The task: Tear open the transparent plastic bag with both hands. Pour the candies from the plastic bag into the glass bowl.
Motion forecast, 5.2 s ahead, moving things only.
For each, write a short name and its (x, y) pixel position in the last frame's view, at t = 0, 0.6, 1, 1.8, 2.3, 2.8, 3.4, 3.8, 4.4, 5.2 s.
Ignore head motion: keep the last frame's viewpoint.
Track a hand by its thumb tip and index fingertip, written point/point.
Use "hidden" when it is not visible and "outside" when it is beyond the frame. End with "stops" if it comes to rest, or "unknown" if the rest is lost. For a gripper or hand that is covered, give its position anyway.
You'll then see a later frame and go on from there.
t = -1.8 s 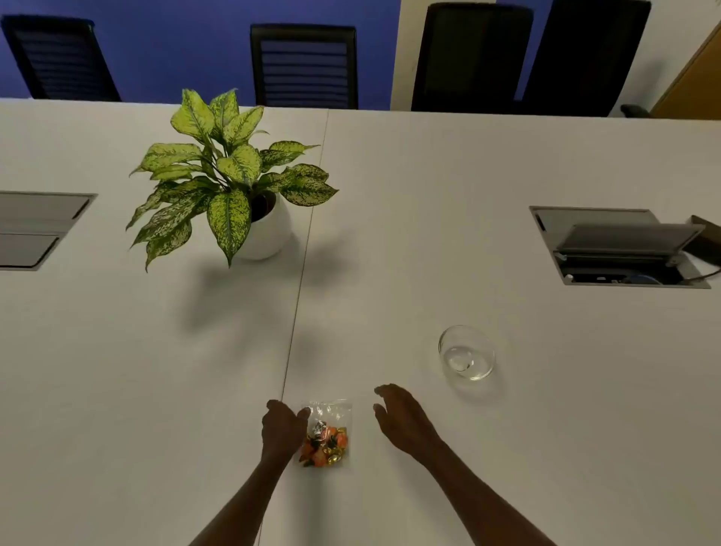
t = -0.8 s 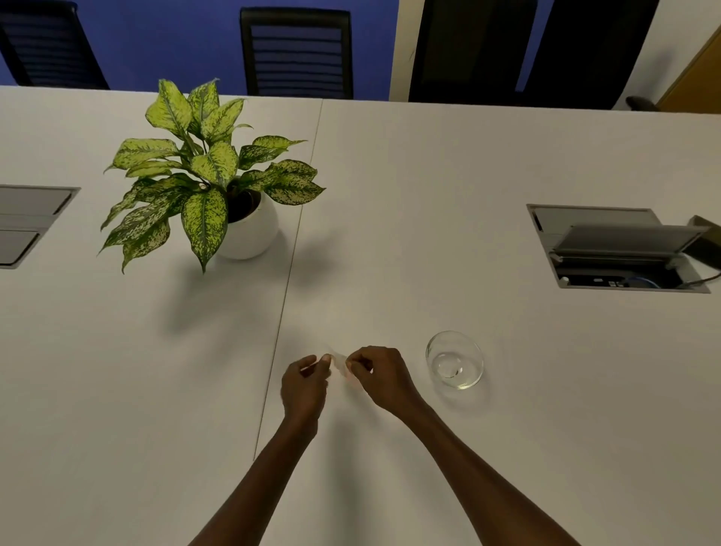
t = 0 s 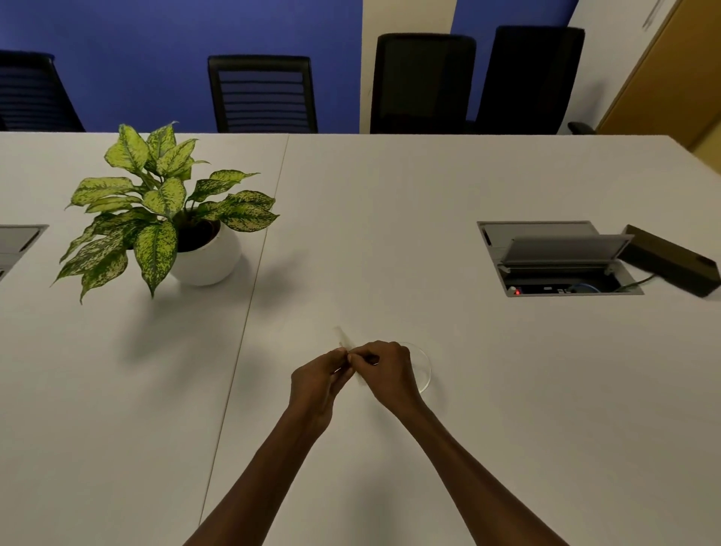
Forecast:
transparent plastic bag: (348, 349) (360, 358) (367, 371) (366, 365) (364, 366) (357, 386) (376, 383) (391, 380) (400, 369) (396, 365)
bunch of colorful wrapped candies: hidden (365, 382) (368, 384) (363, 365) (358, 363) (360, 406) (364, 392) (377, 387) (404, 368) (402, 373)
left hand: (344, 356)/(353, 354) (359, 356)/(366, 355) (357, 358)/(366, 361) (344, 359)/(346, 360) (351, 350)/(351, 353) (326, 360)/(331, 364) (357, 378)/(370, 379) (369, 381)/(378, 382) (381, 369)/(383, 366) (371, 368)/(371, 367)
right hand: (351, 354)/(349, 354) (364, 353)/(362, 361) (369, 359)/(361, 366) (393, 354)/(395, 360) (359, 368)/(361, 352) (364, 373)/(369, 391) (407, 363)/(405, 365) (420, 367)/(418, 371) (425, 371)/(424, 374) (430, 361)/(425, 362)

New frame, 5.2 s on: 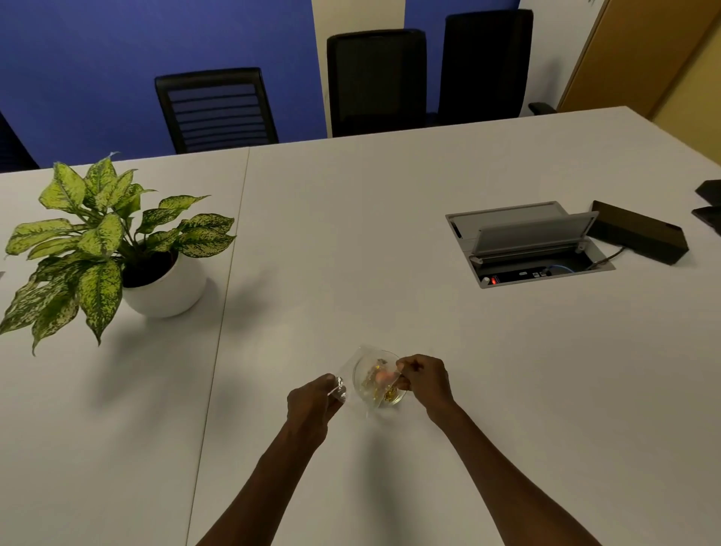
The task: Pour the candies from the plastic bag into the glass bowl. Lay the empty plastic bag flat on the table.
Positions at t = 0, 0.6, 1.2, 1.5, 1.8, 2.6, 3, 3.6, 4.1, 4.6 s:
transparent plastic bag: (367, 378) (361, 363) (343, 363) (347, 373) (344, 395) (314, 408) (271, 446) (230, 478) (224, 479) (232, 473)
left hand: (340, 386)/(341, 384) (322, 378)/(322, 373) (318, 380)/(320, 373) (325, 386)/(323, 377) (324, 372)/(321, 365) (294, 382)/(295, 372) (250, 431)/(256, 432) (213, 473)/(211, 477) (216, 494)/(216, 458) (213, 494)/(211, 457)
right hand: (403, 368)/(398, 370) (361, 375)/(369, 366) (351, 408)/(358, 377) (362, 359)/(365, 349) (362, 368)/(358, 363) (329, 375)/(328, 378) (293, 431)/(291, 429) (257, 473)/(263, 460) (240, 504)/(243, 445) (250, 506)/(248, 445)

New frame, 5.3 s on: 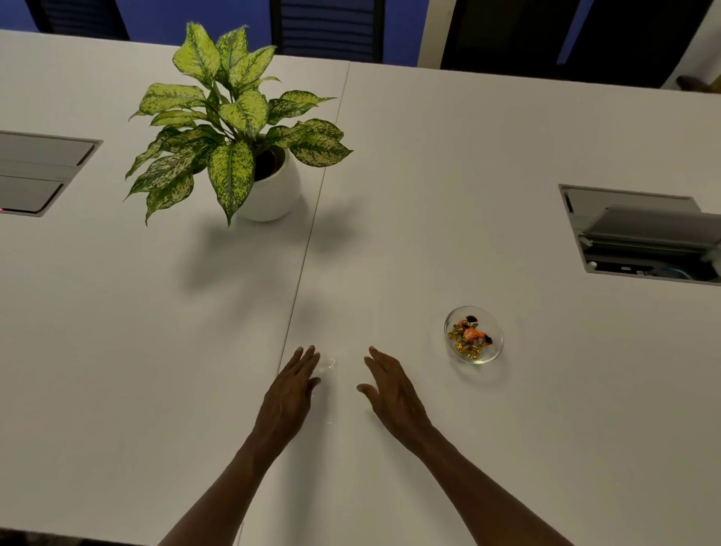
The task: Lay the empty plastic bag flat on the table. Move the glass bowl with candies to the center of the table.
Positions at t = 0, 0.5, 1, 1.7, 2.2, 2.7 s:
bunch of colorful wrapped candies: (470, 338) (470, 338) (472, 338) (461, 283) (439, 229) (432, 217)
small glass bowl: (473, 334) (473, 335) (469, 336) (457, 285) (435, 230) (429, 219)
left hand: (316, 378)/(316, 352) (416, 344)/(415, 335) (446, 330)/(453, 336) (437, 273)/(443, 279) (415, 222)/(421, 231) (411, 209)/(415, 214)
right hand: (361, 383)/(367, 354) (492, 354)/(497, 342) (502, 338)/(504, 354) (489, 278)/(497, 298) (463, 222)/(469, 233) (456, 209)/(461, 220)

